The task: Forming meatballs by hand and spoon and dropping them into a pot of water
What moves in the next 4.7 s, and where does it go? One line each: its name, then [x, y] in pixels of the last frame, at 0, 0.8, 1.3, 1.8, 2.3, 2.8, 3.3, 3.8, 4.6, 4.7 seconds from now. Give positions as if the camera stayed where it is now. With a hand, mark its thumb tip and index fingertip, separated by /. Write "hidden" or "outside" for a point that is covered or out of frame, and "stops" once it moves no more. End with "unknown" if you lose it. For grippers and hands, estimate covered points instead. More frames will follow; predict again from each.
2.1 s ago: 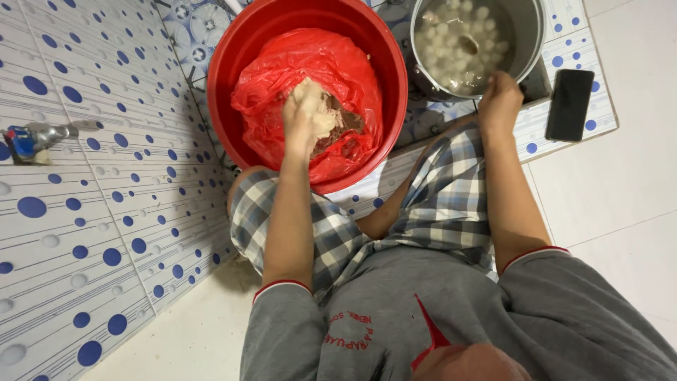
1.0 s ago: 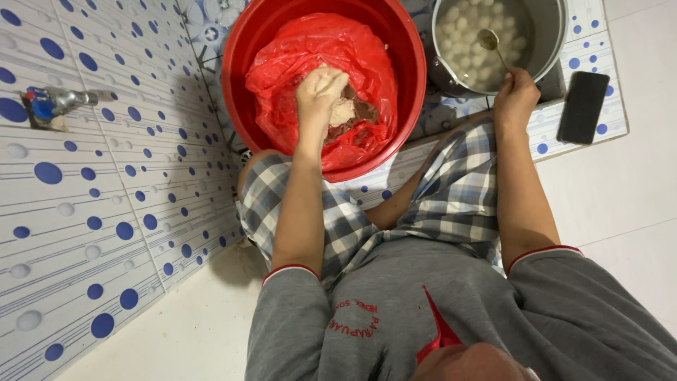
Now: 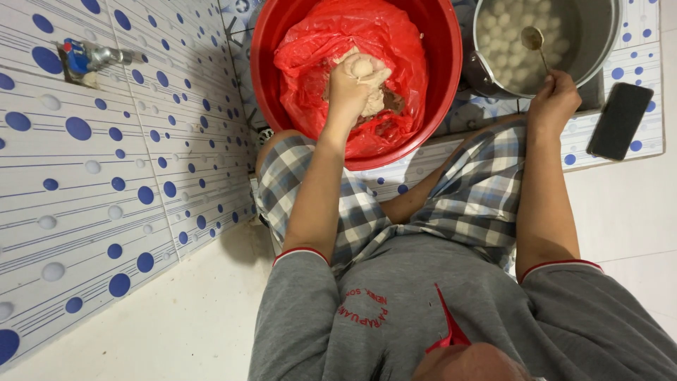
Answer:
gold metal spoon: [540, 49] [464, 30] [391, 63] [403, 86] [519, 56] [523, 35] [401, 119] [414, 105] [442, 73] [444, 62]
pale raw meatball: [362, 68] [369, 71] [369, 69] [387, 81] [506, 47] hidden hidden hidden hidden hidden
left hand: [384, 76]/[380, 66] [399, 79]/[385, 70] [402, 75]/[391, 77] [387, 88]/[381, 91] [391, 89]/[383, 94] [393, 85]/[373, 91] [377, 54]/[381, 80] [422, 81]/[406, 71] [374, 55]/[361, 66] [352, 46]/[355, 65]
right hand: [554, 78]/[549, 69] [490, 66]/[483, 58] [427, 96]/[416, 80] [431, 104]/[422, 105] [534, 71]/[532, 74] [540, 59]/[532, 59] [428, 132]/[419, 131] [434, 112]/[425, 117] [459, 100]/[456, 94] [463, 93]/[458, 88]

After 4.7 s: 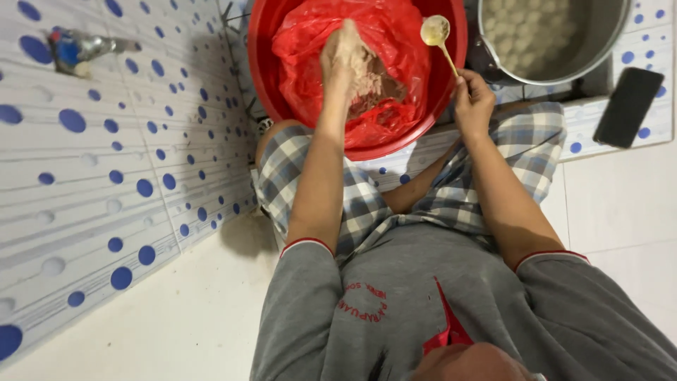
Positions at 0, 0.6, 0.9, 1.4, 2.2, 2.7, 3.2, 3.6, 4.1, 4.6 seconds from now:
gold metal spoon: [442, 45] [432, 51] [434, 50] [433, 50] [433, 50] [434, 50] [434, 50] [421, 29] [382, 44] [398, 70]
pale raw meatball: hidden [340, 47] [344, 48] [349, 49] [351, 50] [357, 50] [359, 50] [360, 51] [362, 51] [382, 63]
left hand: [346, 28]/[350, 49] [367, 53]/[362, 49] [353, 32]/[364, 56] [378, 52]/[368, 58] [382, 52]/[366, 60] [387, 55]/[375, 43] [365, 42]/[369, 38] [392, 56]/[378, 46] [395, 55]/[379, 66] [389, 79]/[388, 79]
right hand: [461, 77]/[456, 72] [452, 78]/[445, 72] [453, 77]/[446, 72] [452, 77]/[445, 72] [452, 78]/[446, 72] [452, 77]/[445, 72] [453, 77]/[447, 71] [451, 66]/[444, 57] [423, 81]/[413, 64] [428, 92]/[419, 88]

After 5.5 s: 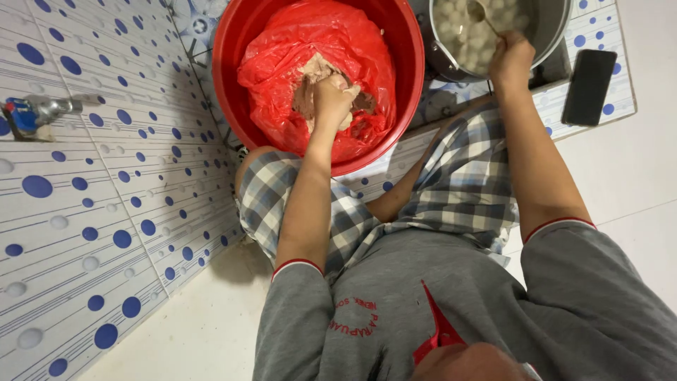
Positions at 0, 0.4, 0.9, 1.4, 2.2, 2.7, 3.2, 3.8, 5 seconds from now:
gold metal spoon: [486, 20] [421, 56] [369, 113] [371, 102] [391, 69] stops
pale raw meatball: hidden hidden hidden hidden hidden [296, 71] [304, 71] [313, 71] [323, 76]
left hand: [357, 88]/[344, 94] [354, 76]/[330, 91] [358, 68]/[347, 69] [340, 61]/[348, 65] [283, 56]/[298, 53] [321, 72]/[310, 73] [320, 55]/[323, 75] [341, 73]/[332, 71] [352, 77]/[340, 65]
right hand: [502, 40]/[495, 33] [452, 77]/[445, 74] [399, 118]/[391, 121] [408, 107]/[399, 111] [415, 90]/[408, 89] [416, 88]/[409, 87] stops

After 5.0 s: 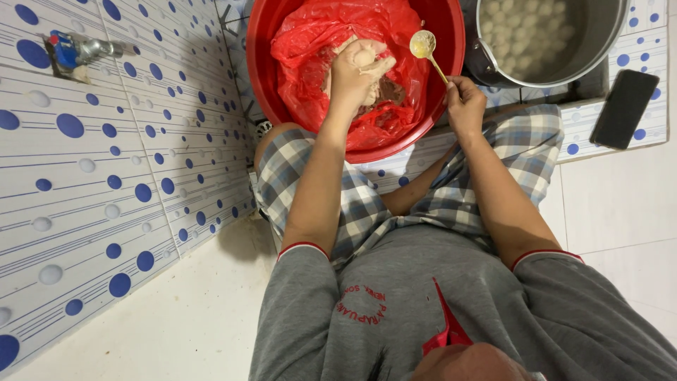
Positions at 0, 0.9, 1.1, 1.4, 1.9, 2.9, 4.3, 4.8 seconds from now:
gold metal spoon: [431, 58] [428, 44] [406, 43] [396, 48] [401, 74] [524, 51] [414, 97] [412, 92]
pale raw meatball: [364, 58] [370, 58] [375, 60] [371, 56] [384, 68] hidden hidden hidden
left hand: [393, 63]/[383, 49] [401, 64]/[387, 54] [403, 69]/[389, 64] [398, 66]/[395, 62] [395, 75]/[383, 74] [394, 76]/[381, 85] [417, 74]/[418, 69] [370, 41]/[363, 41]
right hand: [451, 82]/[445, 79] [456, 77]/[449, 70] [438, 81]/[431, 68] [436, 90]/[425, 71] [429, 99]/[422, 92] [540, 60]/[536, 63] [444, 104]/[435, 107] [448, 103]/[435, 104]

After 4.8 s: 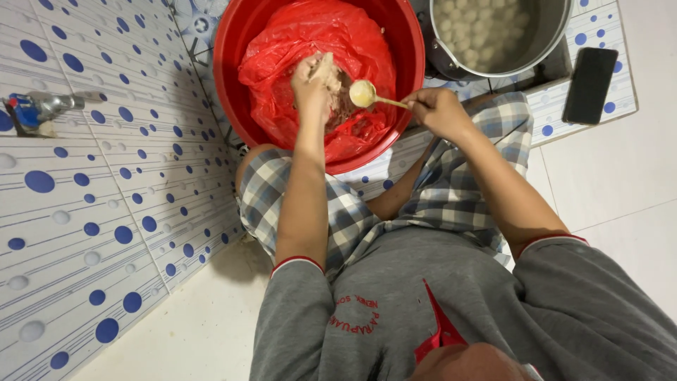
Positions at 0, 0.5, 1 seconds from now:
gold metal spoon: [378, 98] [368, 54] [364, 55]
left hand: [329, 56]/[323, 56] [318, 59]/[296, 79] [327, 60]/[322, 61]
right hand: [413, 104]/[402, 107] [392, 76]/[386, 71] [387, 80]/[381, 70]

